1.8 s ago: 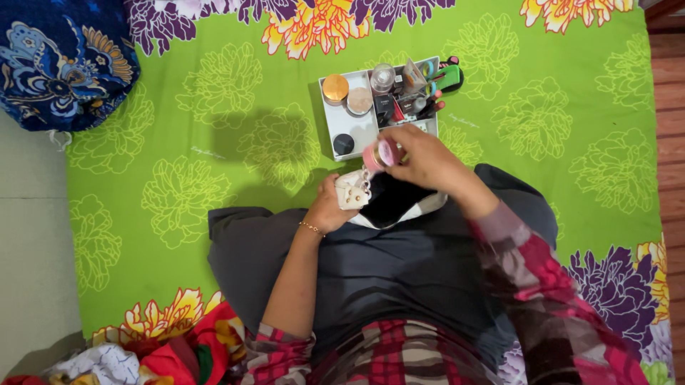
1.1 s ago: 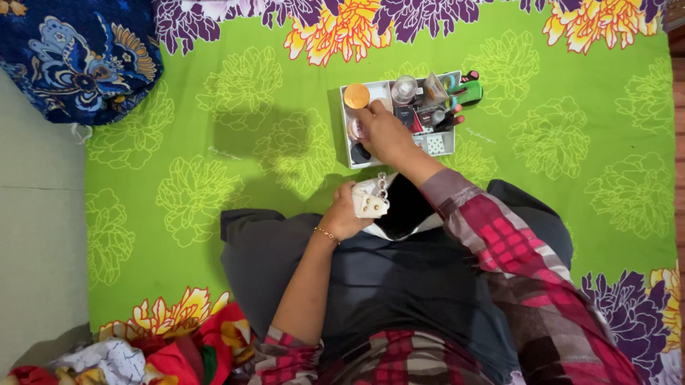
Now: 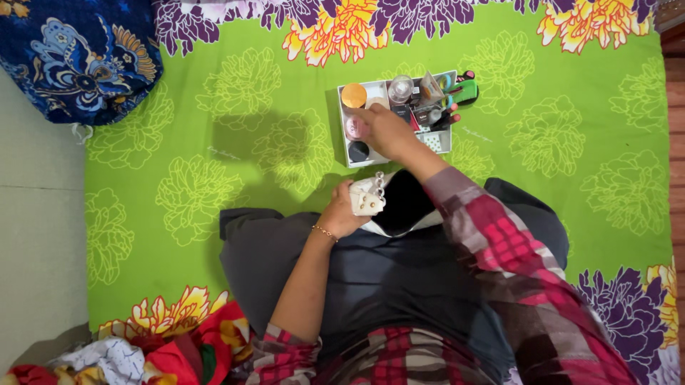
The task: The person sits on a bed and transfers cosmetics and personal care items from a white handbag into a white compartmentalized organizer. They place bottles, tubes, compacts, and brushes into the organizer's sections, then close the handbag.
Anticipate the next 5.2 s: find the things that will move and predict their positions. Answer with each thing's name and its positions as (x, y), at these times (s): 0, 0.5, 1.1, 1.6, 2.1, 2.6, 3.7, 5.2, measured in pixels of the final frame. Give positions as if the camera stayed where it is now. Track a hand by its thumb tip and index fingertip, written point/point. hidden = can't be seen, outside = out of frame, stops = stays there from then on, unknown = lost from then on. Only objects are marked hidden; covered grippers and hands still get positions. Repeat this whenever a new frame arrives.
pale pink cream jar: hidden hidden hidden (402, 211) (428, 150) (396, 134) (382, 135) (382, 135)
white handbag with chain strap: (396, 205) (398, 205) (404, 205) (405, 208) (411, 212) (404, 209) (402, 207) (400, 199)
left hand: (369, 219)/(349, 180) (370, 221)/(349, 180) (369, 228)/(351, 182) (373, 229)/(355, 183) (373, 232)/(360, 184) (372, 228)/(355, 181) (363, 215)/(350, 181) (352, 203)/(347, 186)
right hand: (363, 136)/(350, 111) (400, 205)/(395, 199) (358, 217)/(352, 208) (406, 217)/(396, 202) (427, 167)/(431, 131) (400, 149)/(399, 120) (407, 162)/(408, 141) (356, 201)/(357, 199)

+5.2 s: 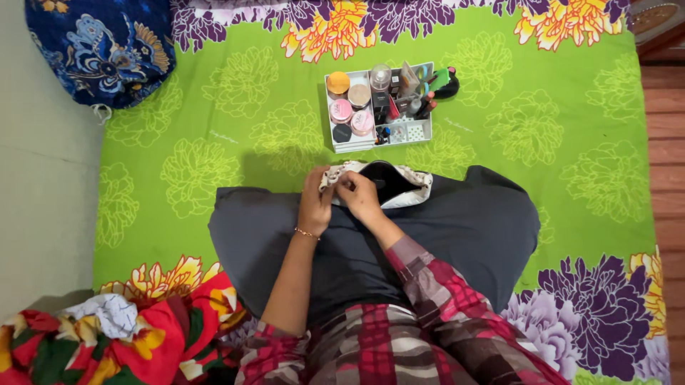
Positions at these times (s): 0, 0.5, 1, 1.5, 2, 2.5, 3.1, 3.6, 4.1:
white handbag with chain strap: (378, 185) (377, 183) (374, 185) (370, 186) (380, 184) (379, 177) (366, 178) (325, 172) (323, 175)
left hand: (331, 184)/(327, 168) (329, 186)/(327, 169) (322, 178)/(321, 166) (319, 176)/(321, 169) (343, 181)/(330, 167) (325, 188)/(328, 167) (323, 180)/(317, 160) (285, 162)/(277, 143) (283, 159)/(273, 146)
right hand: (338, 186)/(340, 185) (339, 187)/(346, 187) (351, 189)/(357, 188) (386, 176)/(389, 177) (398, 180)/(403, 179) (413, 174)/(415, 175) (394, 177)/(396, 169) (462, 119)/(464, 116) (455, 85)/(467, 81)

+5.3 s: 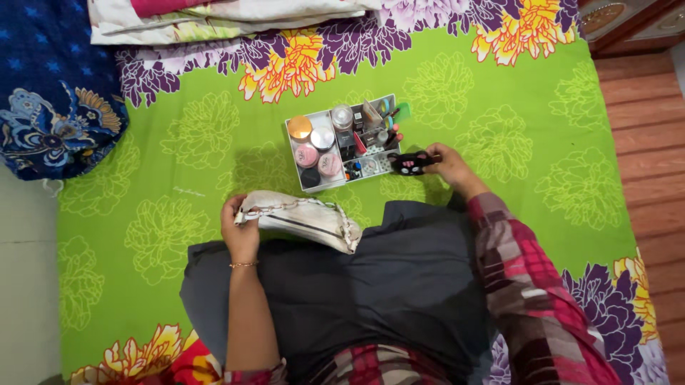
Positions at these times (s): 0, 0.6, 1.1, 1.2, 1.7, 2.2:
black cat-shaped hand mirror: (410, 163) (392, 154) (394, 150) (394, 150) (389, 155) (389, 155)
right hand: (424, 171)/(426, 157) (405, 164)/(410, 148) (406, 159)/(407, 143) (406, 159)/(407, 143) (399, 161)/(403, 144) (404, 161)/(412, 138)

